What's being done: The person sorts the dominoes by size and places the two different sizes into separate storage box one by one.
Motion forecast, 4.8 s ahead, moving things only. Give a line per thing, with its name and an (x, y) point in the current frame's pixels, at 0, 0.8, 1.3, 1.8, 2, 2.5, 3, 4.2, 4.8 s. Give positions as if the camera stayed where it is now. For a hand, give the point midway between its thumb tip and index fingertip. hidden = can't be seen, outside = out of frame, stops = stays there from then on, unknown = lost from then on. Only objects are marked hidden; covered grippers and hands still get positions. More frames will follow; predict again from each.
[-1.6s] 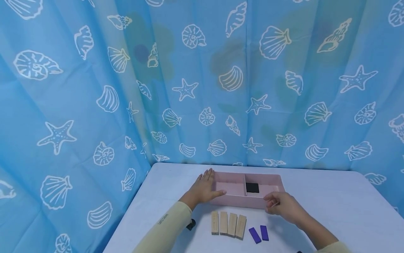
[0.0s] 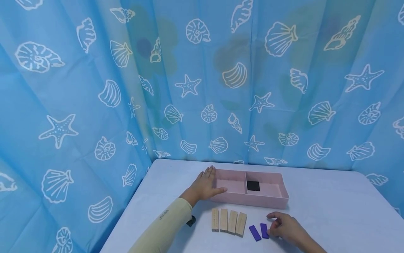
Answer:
small purple domino: (264, 231) (264, 230) (265, 230) (263, 230) (261, 230) (260, 228) (262, 228) (268, 216) (272, 199)
right hand: (267, 221) (264, 226) (265, 225) (264, 226) (263, 227) (259, 224) (260, 226) (268, 211) (272, 193)

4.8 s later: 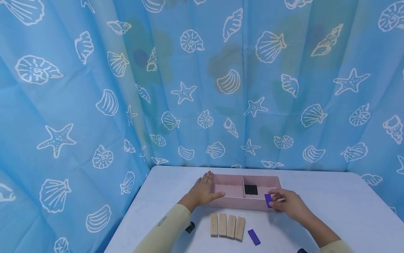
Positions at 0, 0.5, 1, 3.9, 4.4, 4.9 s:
small purple domino: (269, 201) (268, 192) (264, 188) hidden hidden (260, 190)
right hand: (269, 195) (269, 187) (265, 183) unknown

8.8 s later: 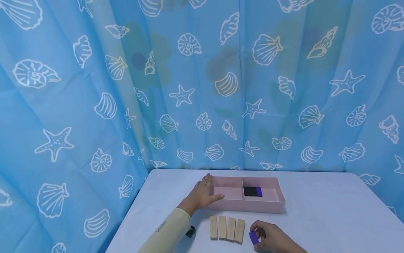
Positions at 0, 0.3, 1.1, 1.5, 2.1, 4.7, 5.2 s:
small purple domino: (254, 238) (255, 239) (261, 208) (263, 193) (261, 187) (262, 192) (264, 191)
right hand: (252, 235) (254, 232) (261, 202) (262, 188) (263, 181) (267, 185) (266, 181)

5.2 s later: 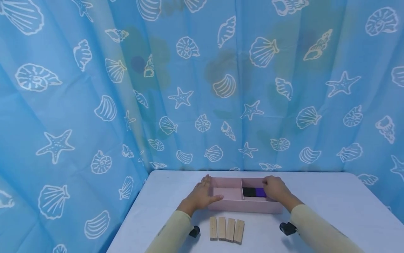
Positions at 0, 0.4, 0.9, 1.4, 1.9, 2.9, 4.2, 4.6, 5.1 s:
large natural wood domino: (213, 228) (213, 228) (213, 228) (213, 228) (213, 228) (213, 230) (209, 222) (211, 213) (221, 195)
left hand: (219, 183) (216, 182) (209, 191) (208, 208) (211, 217) (217, 222) (210, 208) (214, 202) (224, 188)

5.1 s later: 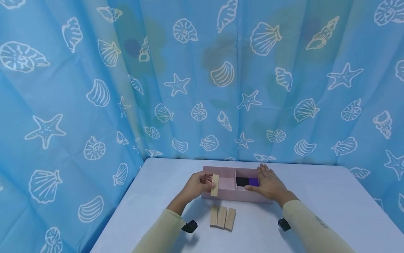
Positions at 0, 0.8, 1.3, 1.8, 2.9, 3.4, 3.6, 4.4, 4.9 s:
large natural wood domino: (215, 186) (225, 176) (226, 177) (229, 182) stops
left hand: (218, 178) (226, 170) (227, 171) (231, 177) (231, 183) (231, 177) (229, 172) (220, 173) (216, 183)

